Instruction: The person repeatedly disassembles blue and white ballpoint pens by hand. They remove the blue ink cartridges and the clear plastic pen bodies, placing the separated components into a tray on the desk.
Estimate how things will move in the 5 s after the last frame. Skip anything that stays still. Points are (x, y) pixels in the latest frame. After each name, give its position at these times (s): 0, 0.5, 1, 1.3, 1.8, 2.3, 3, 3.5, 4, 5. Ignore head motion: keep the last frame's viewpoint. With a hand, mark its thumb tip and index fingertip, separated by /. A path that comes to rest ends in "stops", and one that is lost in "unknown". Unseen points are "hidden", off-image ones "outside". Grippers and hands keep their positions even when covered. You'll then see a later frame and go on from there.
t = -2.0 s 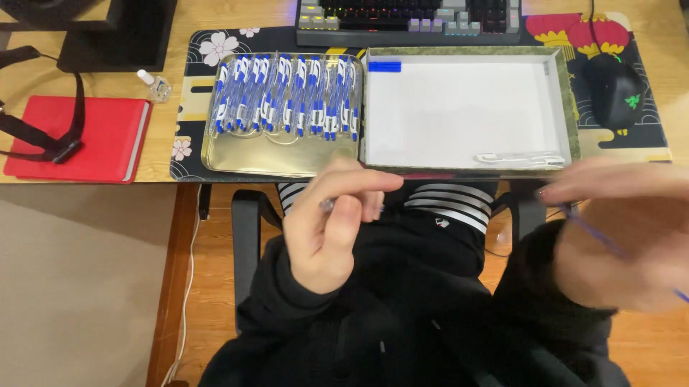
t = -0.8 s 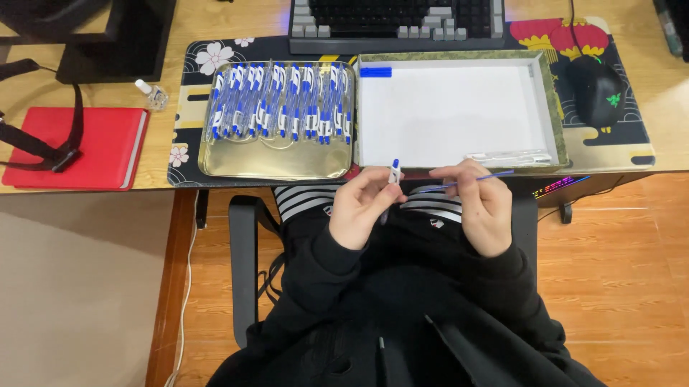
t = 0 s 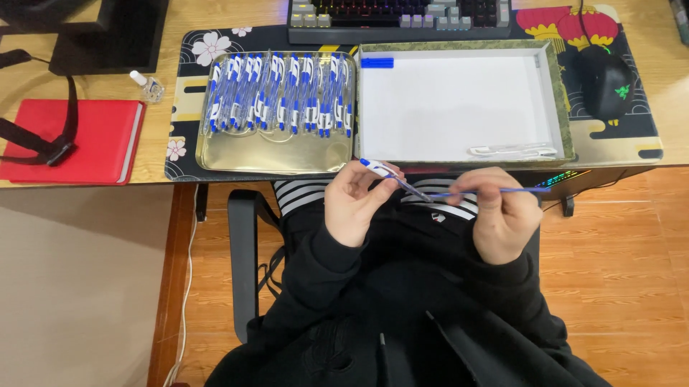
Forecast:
blue ink refill: (491, 192) (475, 185) (459, 203) (453, 194) (451, 196) (461, 195) (477, 193) (404, 71) (379, 66) (374, 62)
clear pen barrel with white clip: (398, 181) (401, 183) (402, 184) (407, 187) (410, 195) (413, 198) (419, 193) (429, 205) stops
blue pen plunger: (365, 162) (370, 163) (374, 166) (383, 178) (387, 181) (392, 193) (432, 190) (387, 81) (368, 71) (366, 69)
left hand: (397, 182)/(386, 168) (400, 183)/(391, 170) (407, 187)/(400, 165) (411, 192)/(403, 173) (414, 197)/(407, 180) (419, 202)/(413, 184) (425, 201)/(425, 183) (430, 211)/(439, 200) (422, 209)/(431, 198) (423, 209)/(433, 197)
right hand: (482, 185)/(467, 174) (457, 176)/(444, 167) (429, 189)/(416, 186) (422, 184)/(412, 184) (427, 192)/(414, 191) (440, 195)/(419, 200) (434, 184)/(430, 180) (401, 76)/(400, 73) (382, 66)/(384, 66) (375, 64)/(381, 60)

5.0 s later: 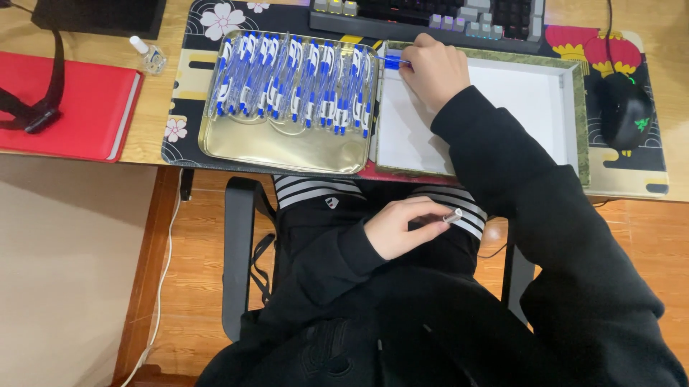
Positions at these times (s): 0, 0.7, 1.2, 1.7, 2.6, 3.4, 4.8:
blue ink refill: (401, 60) (441, 100) (474, 198) (522, 164) (531, 129) (555, 98) (570, 87)
clear pen barrel with white clip: (449, 218) (425, 209) (415, 184) (455, 156) (504, 123) (576, 93) hidden
blue ink refill with spring: hidden hidden (416, 188) (441, 158) (440, 143) (444, 164) (441, 162)
left hand: (445, 225)/(455, 213) (427, 205)/(433, 176) (386, 169)/(378, 148) (392, 170)/(396, 161) (402, 176)/(407, 173) (400, 175)/(403, 170) (396, 171)/(400, 166)
right hand: (402, 63)/(407, 60) (429, 100)/(425, 97) (450, 196)/(435, 164) (467, 160)/(466, 140) (496, 117)/(475, 111) (560, 99)/(576, 112) (560, 90)/(594, 104)

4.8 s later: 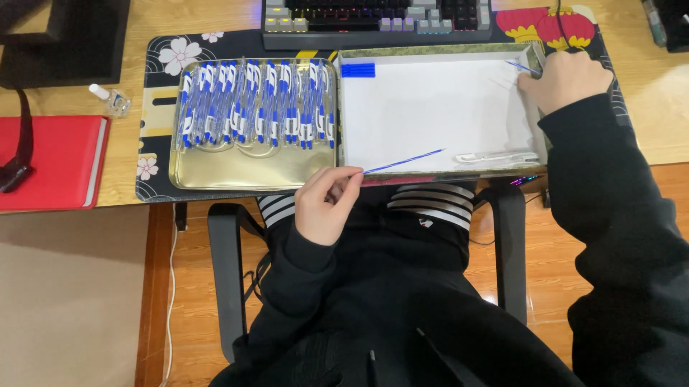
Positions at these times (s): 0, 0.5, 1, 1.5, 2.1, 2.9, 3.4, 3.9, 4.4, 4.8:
blue ink refill: (526, 68) (527, 65) (562, 39) (520, 106) (507, 121) (503, 128) (492, 138) (479, 128) (473, 134) (464, 142)
clear pen barrel with white clip: hidden hidden (572, 25) (517, 120) (505, 142) (496, 148) stops
blue ink refill with spring: (403, 162) (376, 163) (386, 156) (405, 165) (401, 170) (387, 171) stops
blue and white ballpoint pen: hidden hidden hidden hidden hidden hidden (214, 100) (209, 90) (206, 91) (202, 90)
left hand: (358, 178)/(361, 173) (356, 168)/(357, 162) (361, 154)/(363, 149) (419, 172)/(403, 155) (407, 175)/(385, 175) (361, 163)/(358, 152) (226, 135)/(226, 133) (216, 137)/(205, 130) (205, 128)/(202, 129) (191, 125)/(186, 124)
right hand: (517, 72)/(553, 81) (518, 68)/(552, 64) (559, 50)/(574, 50) (508, 126)/(512, 121) (505, 137)/(505, 135) (501, 148)/(498, 145) (502, 141)/(502, 137) (489, 135)/(486, 134) (482, 142)/(479, 139) (473, 147)/(468, 148)

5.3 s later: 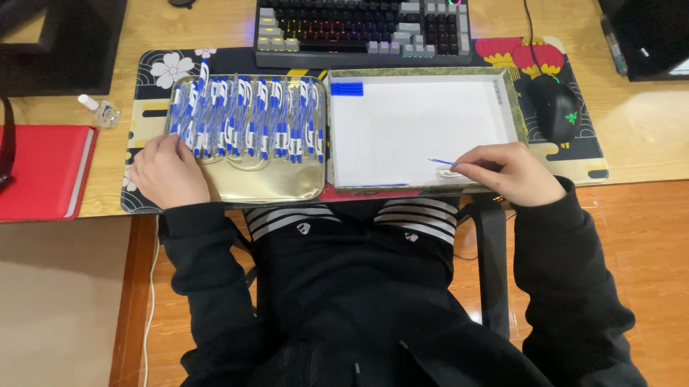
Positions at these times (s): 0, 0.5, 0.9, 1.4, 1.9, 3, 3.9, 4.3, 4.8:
blue ink refill: (450, 163) (437, 170) (461, 153) (408, 212) (458, 211) (421, 248) (428, 220) (434, 222) (434, 224)
clear pen barrel with white clip: (177, 116) (174, 121) (237, 120) (409, 227) (383, 203) (376, 214) (383, 225) (395, 235) (389, 221)
blue pen plunger: hidden hidden hidden (437, 219) (395, 187) (357, 184) (383, 229) (398, 244) (406, 217)
left hand: (178, 142)/(173, 136) (176, 150)/(168, 147) (220, 159)/(216, 153) (395, 236)/(405, 227) (374, 213)/(381, 203) (373, 212)/(371, 199) (389, 232)/(384, 215) (395, 235)/(394, 216) (392, 226)/(389, 212)
right hand: (459, 170)/(455, 168) (445, 171)/(436, 171) (462, 165)/(450, 163) (391, 225)/(391, 221) (439, 200)/(415, 191) (389, 222)/(383, 212) (404, 221)/(390, 222) (414, 224)/(397, 228) (397, 222)/(392, 205)

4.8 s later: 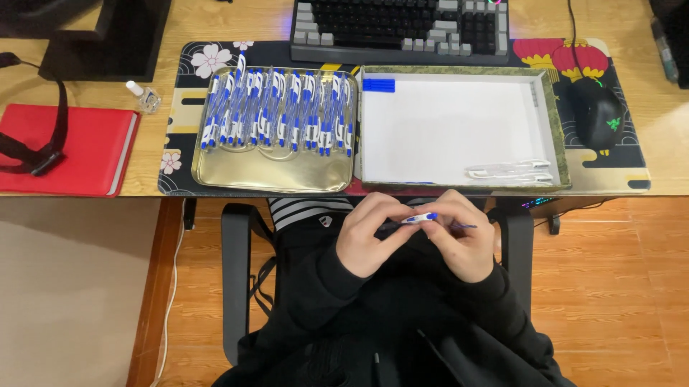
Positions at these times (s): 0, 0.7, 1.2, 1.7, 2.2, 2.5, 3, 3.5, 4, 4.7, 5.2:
blue ink refill: (461, 225) (498, 154) (393, 106) (377, 104) (374, 90) (373, 89) (392, 70) (405, 141) (390, 124) (390, 123) (406, 158)
clear pen barrel with white clip: (415, 219) (423, 220) (417, 219) (419, 221) (419, 221) (410, 213) (402, 197) (396, 206) (393, 203) (396, 206) (389, 211)
blue pen plunger: (432, 216) (454, 160) (390, 115) (380, 106) (371, 92) (370, 92) (376, 93) stops
left hand: (417, 225)/(415, 210) (422, 226)/(424, 214) (419, 227)/(421, 211) (419, 230)/(424, 214) (418, 228)/(424, 213) (410, 220)/(417, 205) (401, 210)/(403, 183) (395, 209)/(390, 174) (393, 209)/(391, 174) (395, 209)/(396, 176) (370, 193)/(369, 178)
right hand: (422, 220)/(418, 203) (457, 150)/(452, 145) (404, 117)/(401, 112) (386, 105)/(384, 101) (379, 87)/(387, 90) (376, 87)/(385, 86) (387, 76)/(393, 69) (405, 145)/(401, 138) (404, 125)/(389, 95) (403, 123)/(389, 92) (390, 159)/(390, 162)

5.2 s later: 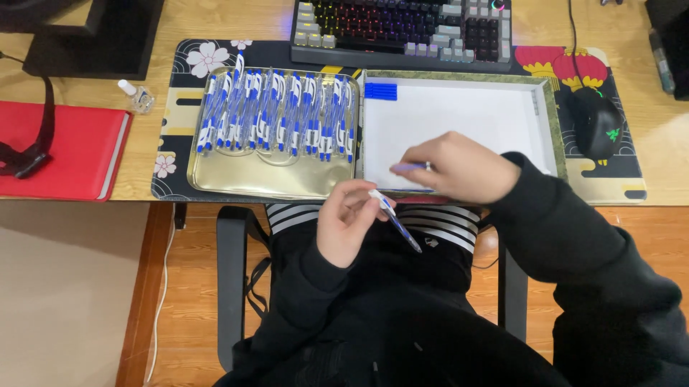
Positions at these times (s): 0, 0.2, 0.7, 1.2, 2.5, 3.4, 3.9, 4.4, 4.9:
blue ink refill: (413, 167) (409, 224) (466, 157) (618, 53) (570, 88) (543, 110) (567, 92) (555, 106) (577, 91)
clear pen barrel with white clip: (395, 220) (383, 200) (417, 173) (525, 83) (557, 86) (541, 110) (570, 82) (549, 102) (574, 88)
blue ink refill with spring: (398, 225) (387, 203) (411, 177) (407, 165) (405, 172) (419, 180) (417, 189) stops
left hand: (376, 202)/(376, 187) (354, 188)/(351, 179) (380, 196)/(386, 189) (377, 192)/(385, 190) (375, 166)/(374, 169) (419, 199)/(406, 184) (413, 197)/(396, 192) stops
right hand: (397, 167)/(396, 170) (400, 224)/(386, 192) (422, 175)/(415, 160) (538, 67)/(525, 67) (552, 107)/(553, 119) (538, 122)/(556, 121) (554, 103)/(576, 89) (538, 123)/(561, 105) (562, 104)/(572, 107)

